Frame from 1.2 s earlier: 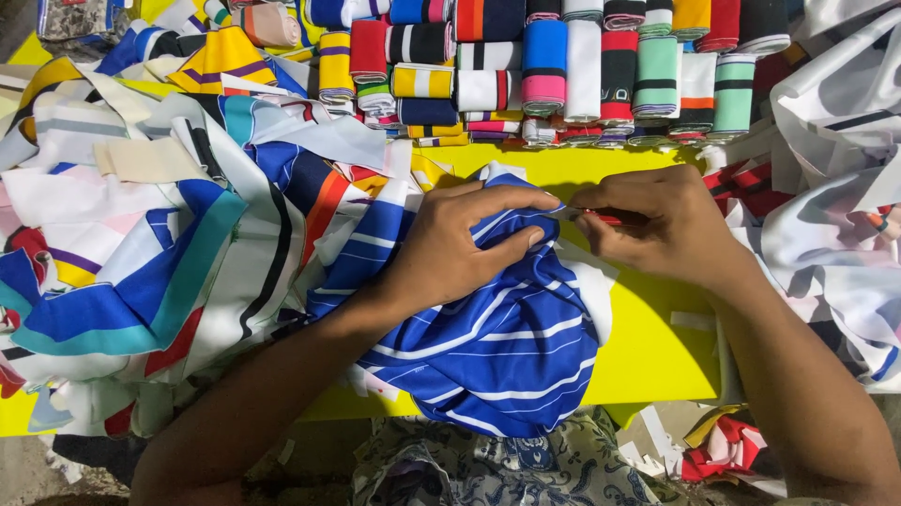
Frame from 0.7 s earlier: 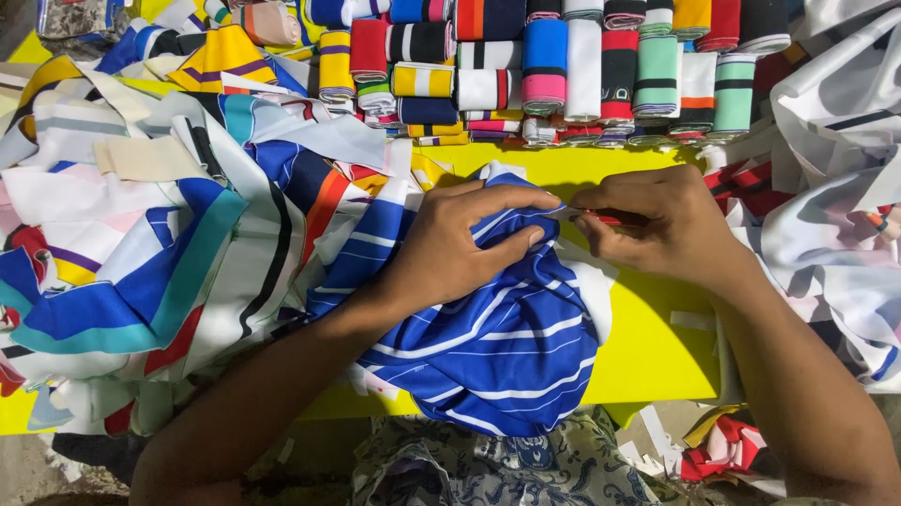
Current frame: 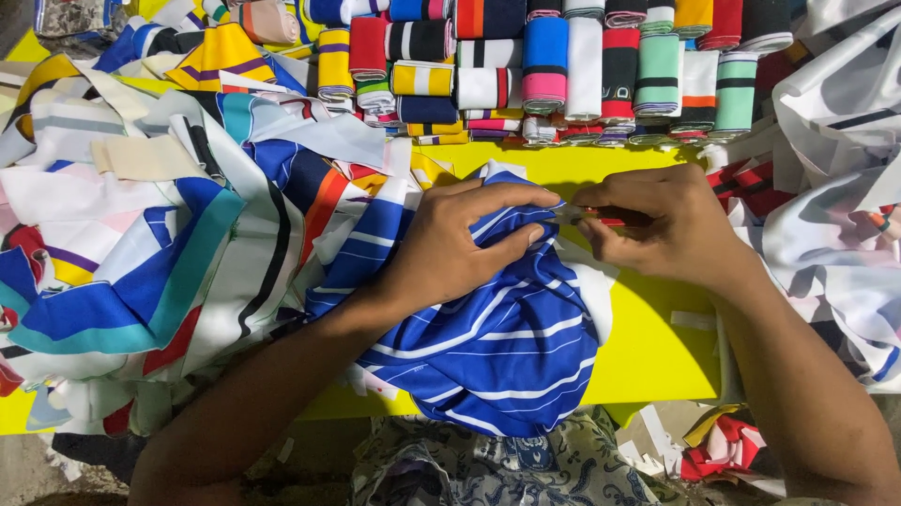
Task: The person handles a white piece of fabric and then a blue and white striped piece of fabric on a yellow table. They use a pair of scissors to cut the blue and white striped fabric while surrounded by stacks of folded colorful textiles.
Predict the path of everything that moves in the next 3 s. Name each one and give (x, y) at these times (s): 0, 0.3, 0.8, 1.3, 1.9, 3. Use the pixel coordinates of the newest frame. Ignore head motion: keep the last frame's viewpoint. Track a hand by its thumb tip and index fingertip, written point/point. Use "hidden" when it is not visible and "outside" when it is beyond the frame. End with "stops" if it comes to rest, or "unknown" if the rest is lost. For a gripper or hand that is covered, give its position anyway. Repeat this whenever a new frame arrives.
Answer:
small red thread scissors: (604, 216) (600, 219) (599, 219) (600, 220) (595, 219) (613, 198)
left hand: (536, 229)/(558, 198) (538, 229)/(560, 199) (537, 231)/(560, 200) (537, 229)/(559, 199) (537, 231)/(560, 200) (519, 239)/(545, 171)

